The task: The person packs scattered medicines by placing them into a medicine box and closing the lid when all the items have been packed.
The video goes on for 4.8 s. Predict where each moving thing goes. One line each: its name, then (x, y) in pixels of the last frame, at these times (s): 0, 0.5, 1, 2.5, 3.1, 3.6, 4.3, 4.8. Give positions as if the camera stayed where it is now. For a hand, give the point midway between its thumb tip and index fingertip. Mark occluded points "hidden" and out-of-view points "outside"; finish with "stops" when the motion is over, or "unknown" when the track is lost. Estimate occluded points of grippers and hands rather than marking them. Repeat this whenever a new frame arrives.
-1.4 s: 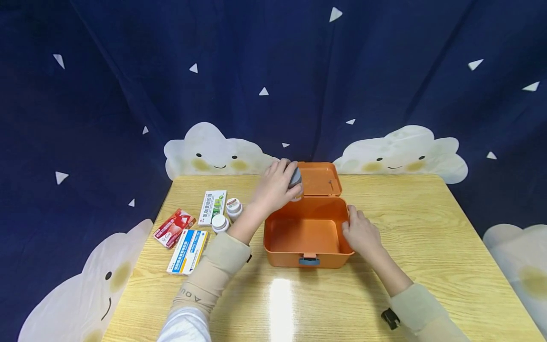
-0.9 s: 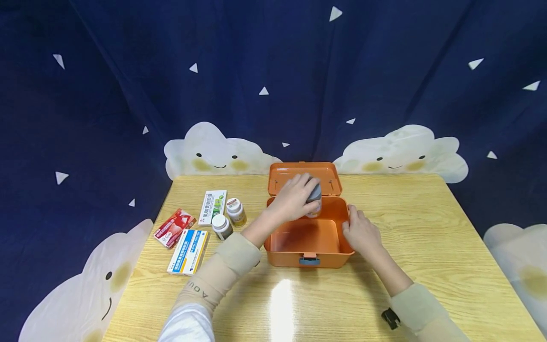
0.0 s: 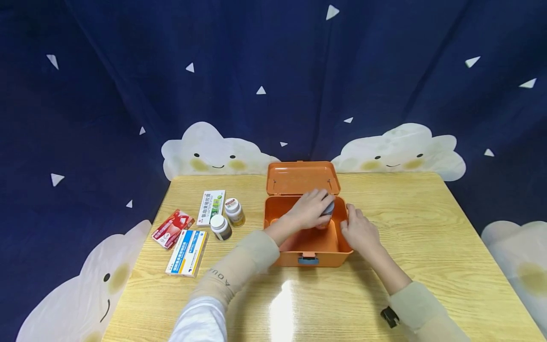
left hand: (335, 207) (338, 212) (340, 214) (342, 213) (340, 213) (331, 209) (307, 200) (286, 195)

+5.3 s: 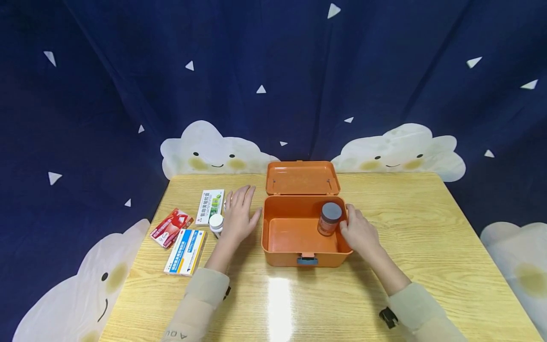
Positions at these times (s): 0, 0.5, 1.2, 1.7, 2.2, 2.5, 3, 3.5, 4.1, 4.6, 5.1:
dark bottle with white cap: (217, 225) (219, 225) (221, 226) (221, 226) (222, 226) (223, 226) (228, 227) (234, 219) (247, 209) (266, 205) (288, 212)
left hand: (260, 197) (236, 204) (222, 215) (222, 218) (222, 218) (223, 218) (228, 220) (235, 212) (248, 202) (267, 198) (292, 206)

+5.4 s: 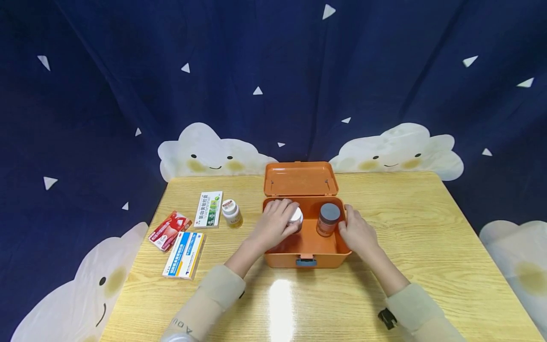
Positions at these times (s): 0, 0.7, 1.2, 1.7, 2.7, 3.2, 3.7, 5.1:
dark bottle with white cap: (296, 219) (314, 228) (326, 236) (329, 240) stops
left hand: (301, 213) (321, 224) (333, 233) (336, 238) (338, 243) (336, 239) (328, 228) (256, 190)

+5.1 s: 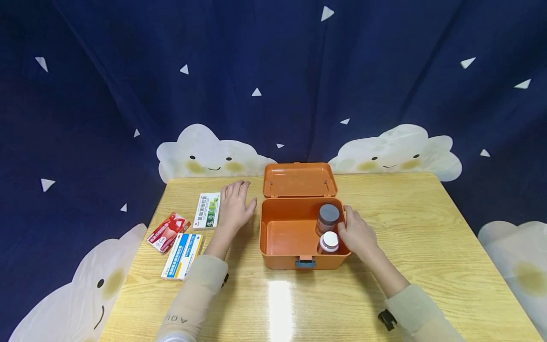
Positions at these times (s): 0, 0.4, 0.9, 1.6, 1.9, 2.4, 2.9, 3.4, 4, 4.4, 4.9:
yellowish bottle with labeled white cap: hidden hidden (234, 212) (233, 212) (233, 212) (233, 212) (236, 211) (238, 201) (248, 192) (261, 190) (282, 197)
left hand: (255, 191) (243, 195) (240, 200) (235, 204) (236, 204) (235, 205) (236, 202) (238, 192) (248, 184) (262, 184) (284, 191)

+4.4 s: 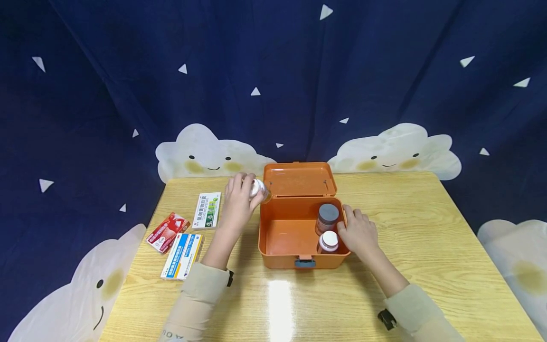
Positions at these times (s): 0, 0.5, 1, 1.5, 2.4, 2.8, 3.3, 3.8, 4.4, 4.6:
yellowish bottle with labeled white cap: (260, 190) (281, 197) (299, 204) (306, 212) (310, 218) (310, 218) (309, 218) stops
left hand: (261, 184) (283, 191) (304, 198) (313, 205) (316, 211) (316, 211) (314, 213) (314, 212) (311, 210) (306, 206)

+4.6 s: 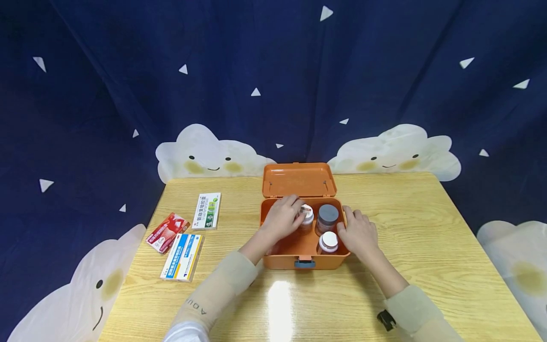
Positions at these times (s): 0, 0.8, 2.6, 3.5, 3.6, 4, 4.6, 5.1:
blue and white medicine carton: (181, 256) (181, 256) (181, 256) (183, 254) (183, 254) (186, 253) (194, 243) (208, 228)
left hand: (306, 207) (263, 200) (190, 243) (188, 251) (188, 251) (190, 251) (199, 239) (211, 225)

